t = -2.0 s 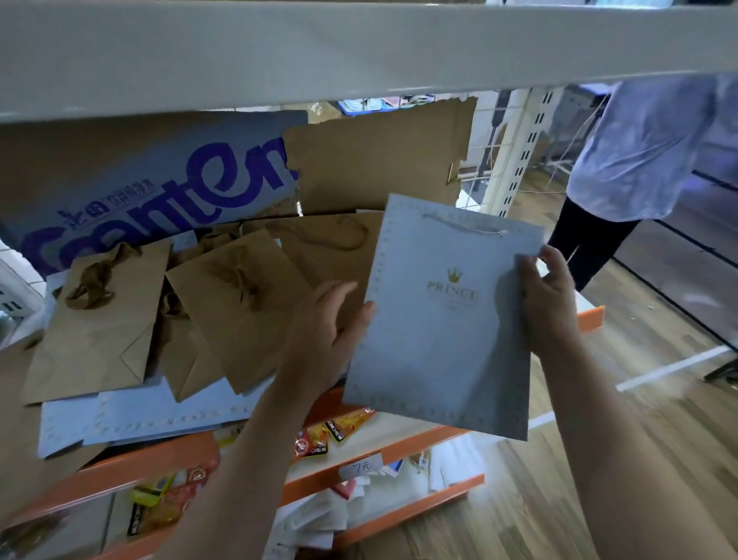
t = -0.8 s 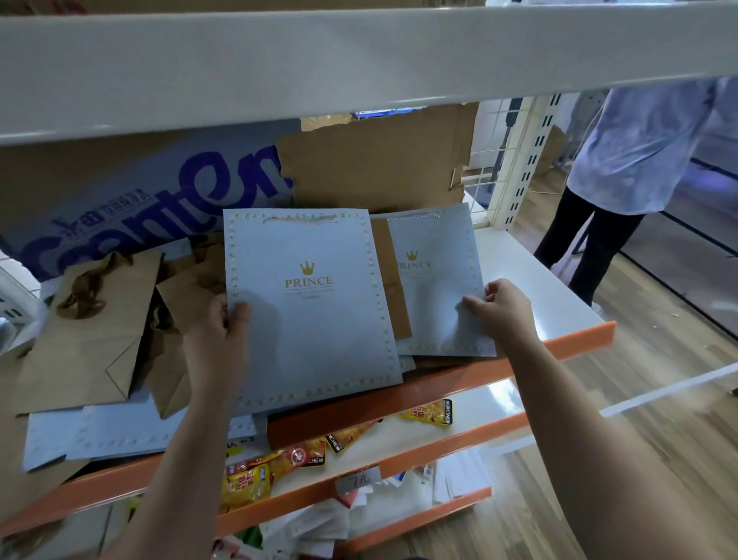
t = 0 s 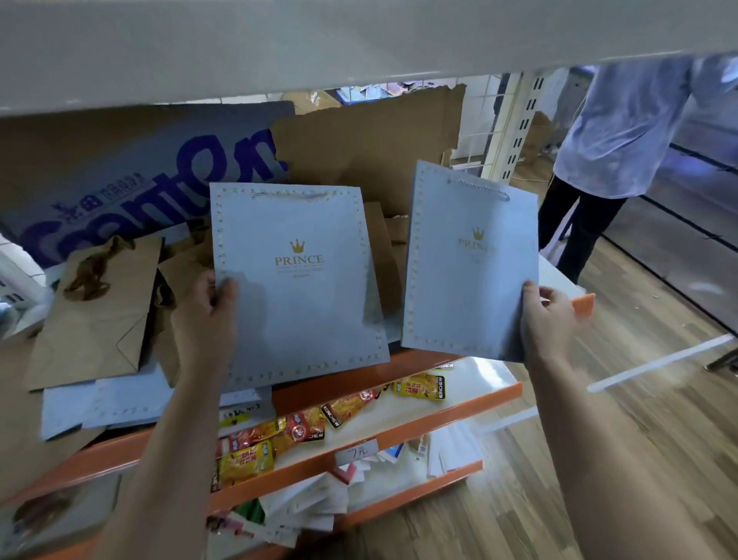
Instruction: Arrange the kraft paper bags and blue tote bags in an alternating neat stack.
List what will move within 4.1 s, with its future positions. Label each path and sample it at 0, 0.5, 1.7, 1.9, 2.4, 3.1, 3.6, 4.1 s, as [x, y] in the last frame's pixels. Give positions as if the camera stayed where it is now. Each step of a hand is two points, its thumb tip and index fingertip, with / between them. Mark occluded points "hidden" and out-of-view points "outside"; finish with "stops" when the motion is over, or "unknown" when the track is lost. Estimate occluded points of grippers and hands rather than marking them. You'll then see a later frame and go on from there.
light blue PRINCE paper bag: [296, 283] [147, 346] outside outside outside outside outside outside
light blue PRINCE paper bag: [473, 263] [240, 288] outside outside outside outside outside hidden
left hand: [229, 279]/[236, 285] outside outside outside outside outside outside outside
right hand: [532, 281]/[528, 291] [308, 286]/[313, 308] outside outside outside outside outside outside

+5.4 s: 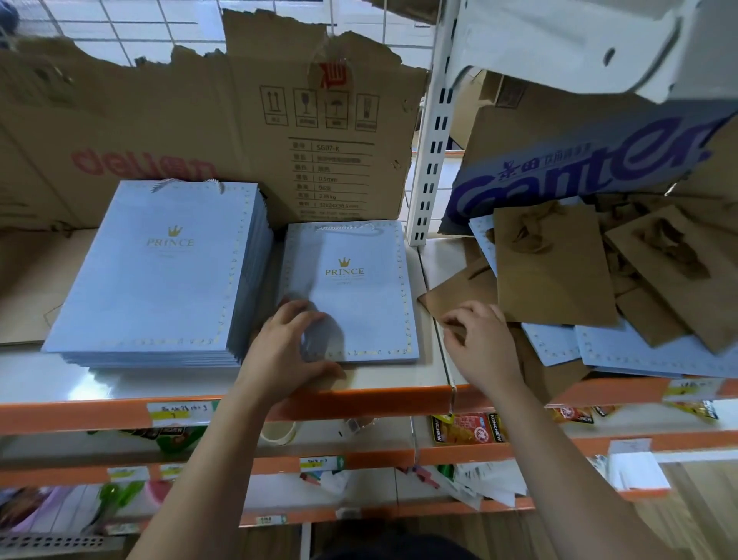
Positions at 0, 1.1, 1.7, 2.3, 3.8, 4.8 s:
light blue PRINCE paper bag: [347, 291] [382, 291] stops
left hand: [344, 368]/[324, 312] [531, 318]/[526, 306] [622, 299]/[614, 289] outside outside outside/[732, 269]
right hand: [449, 326]/[445, 318] [672, 334]/[661, 326] outside outside outside outside

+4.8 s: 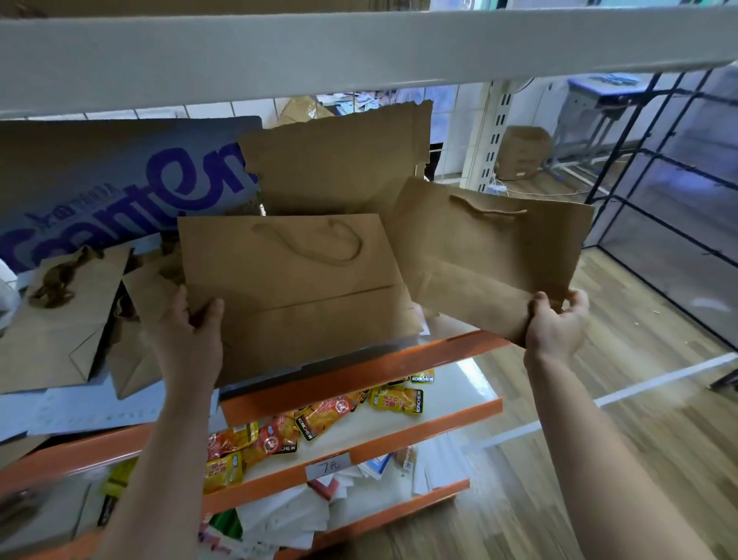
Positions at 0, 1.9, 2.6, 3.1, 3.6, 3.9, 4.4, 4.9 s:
wide kraft paper bag: [297, 293] outside outside outside outside outside outside hidden
wide kraft paper bag: [484, 256] outside outside outside outside outside outside outside
left hand: [220, 296]/[208, 293] outside unknown
right hand: [541, 293]/[551, 291] outside outside outside outside outside outside outside

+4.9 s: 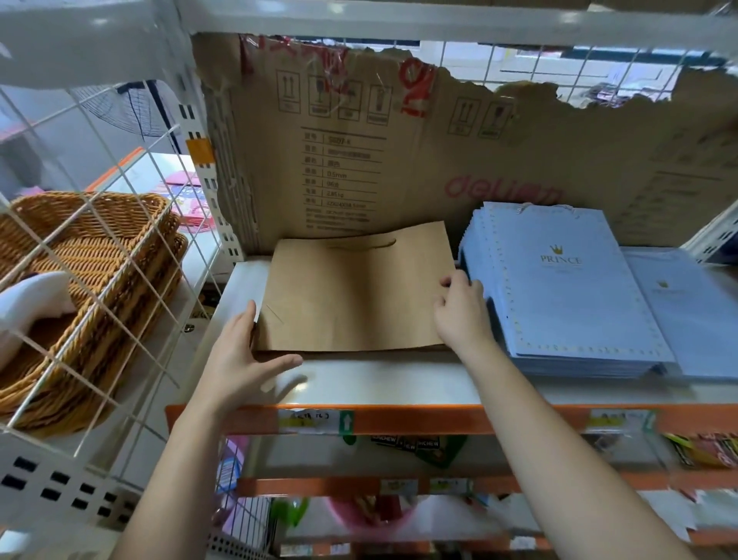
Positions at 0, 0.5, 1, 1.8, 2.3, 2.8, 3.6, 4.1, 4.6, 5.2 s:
left hand: [301, 359]/[252, 297] [295, 349]/[261, 306] [303, 336]/[286, 306] outside/[736, 344] outside outside outside outside outside outside
right hand: [441, 296]/[446, 276] [395, 350]/[433, 301] [402, 331]/[430, 292] outside outside outside outside outside outside outside

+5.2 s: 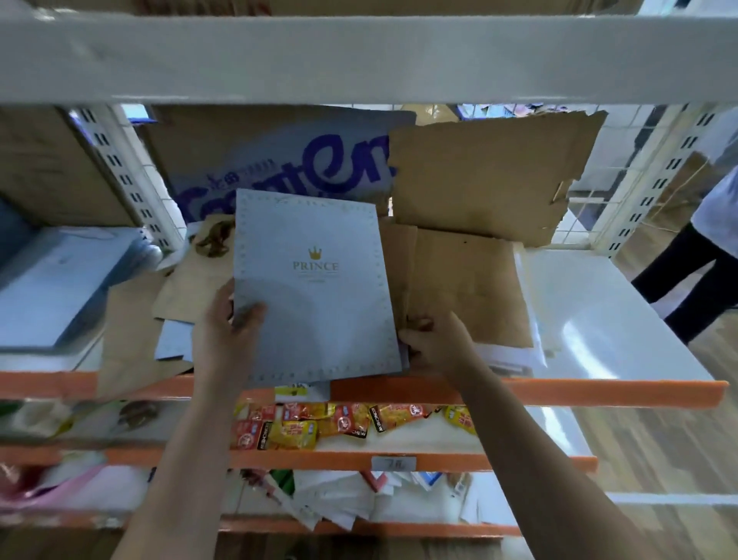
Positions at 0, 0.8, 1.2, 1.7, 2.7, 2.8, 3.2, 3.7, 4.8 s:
light blue PRINCE paper bag: [316, 289] [332, 286] [344, 286] [351, 283] [87, 339] [21, 353] outside outside outside
light blue PRINCE paper bag: hidden [426, 343] [468, 293] [503, 304] [262, 289] [204, 296] [104, 308] [107, 273] [100, 289]
left hand: [258, 306]/[247, 277] [276, 299]/[275, 276] [291, 295]/[288, 273] [301, 296]/[301, 277] outside outside outside outside outside
right hand: [399, 335]/[398, 334] [430, 334]/[429, 307] [537, 335]/[529, 308] [554, 336]/[557, 323] [284, 325]/[299, 323] [216, 331]/[226, 331] [99, 333]/[113, 328] [105, 281]/[109, 280] [89, 302]/[95, 298]

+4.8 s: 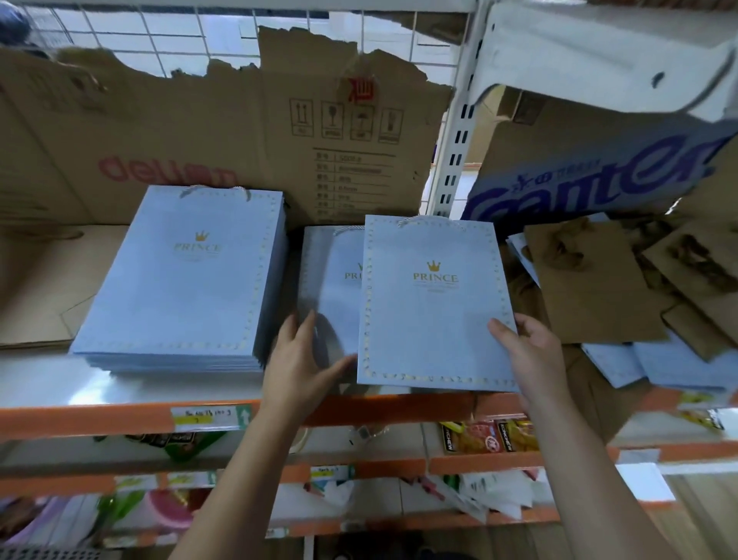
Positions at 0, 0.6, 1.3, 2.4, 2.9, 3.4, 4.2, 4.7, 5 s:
light blue PRINCE paper bag: [436, 300] [416, 297] [364, 290] [363, 289] [348, 293] stops
plain kraft paper bag: [594, 393] [594, 393] [594, 393] [594, 393] [594, 393] [594, 393] [594, 393] [577, 358] [582, 324]
left hand: [357, 352]/[312, 307] [338, 365]/[300, 314] [302, 396]/[284, 377] [297, 396]/[288, 384] [447, 349]/[443, 334] [643, 354]/[616, 342] [571, 298]/[550, 284] [551, 335]/[498, 350] [566, 309]/[513, 287]
right hand: [490, 318]/[494, 313] [471, 316]/[471, 311] [398, 325]/[426, 287] [391, 359]/[407, 310] [564, 335]/[556, 321] outside outside/[730, 303] [672, 289]/[661, 283] [707, 294]/[699, 291]

